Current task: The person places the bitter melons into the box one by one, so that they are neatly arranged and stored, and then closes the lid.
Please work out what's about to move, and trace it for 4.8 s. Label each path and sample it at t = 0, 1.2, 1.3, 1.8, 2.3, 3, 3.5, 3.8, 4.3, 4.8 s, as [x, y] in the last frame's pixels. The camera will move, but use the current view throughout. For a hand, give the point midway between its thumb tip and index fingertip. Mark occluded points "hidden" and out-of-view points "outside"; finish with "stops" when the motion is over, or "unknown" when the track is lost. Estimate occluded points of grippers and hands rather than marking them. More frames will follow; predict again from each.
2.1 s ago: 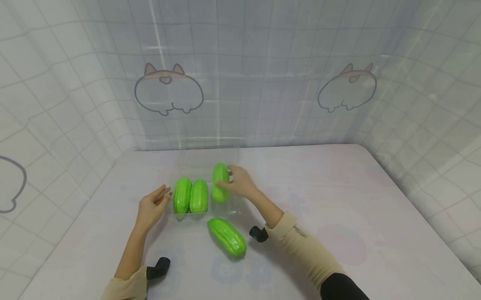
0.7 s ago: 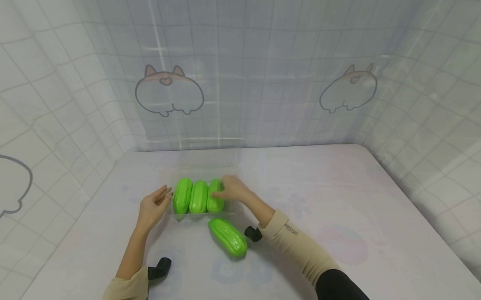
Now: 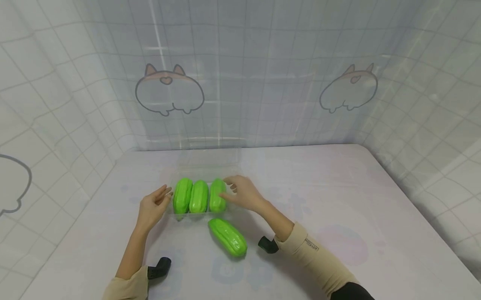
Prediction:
green bitter melon: [228, 238] [227, 237] [227, 237] [224, 237] [227, 220] [233, 193] [232, 184] [230, 181] [225, 181] [223, 188]
right hand: [214, 189] [218, 238] [218, 240] [214, 234] [219, 214] [227, 187] [226, 178] [223, 176] [218, 176] [213, 181]

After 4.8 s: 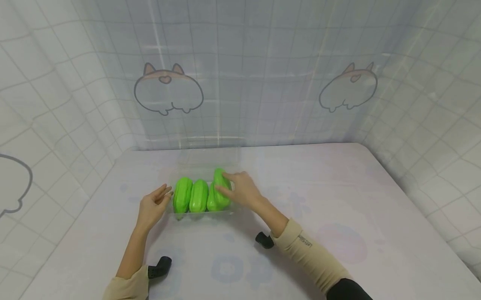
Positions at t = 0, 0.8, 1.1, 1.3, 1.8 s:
right hand: [212, 181] [220, 183] [227, 174] [231, 166] unknown

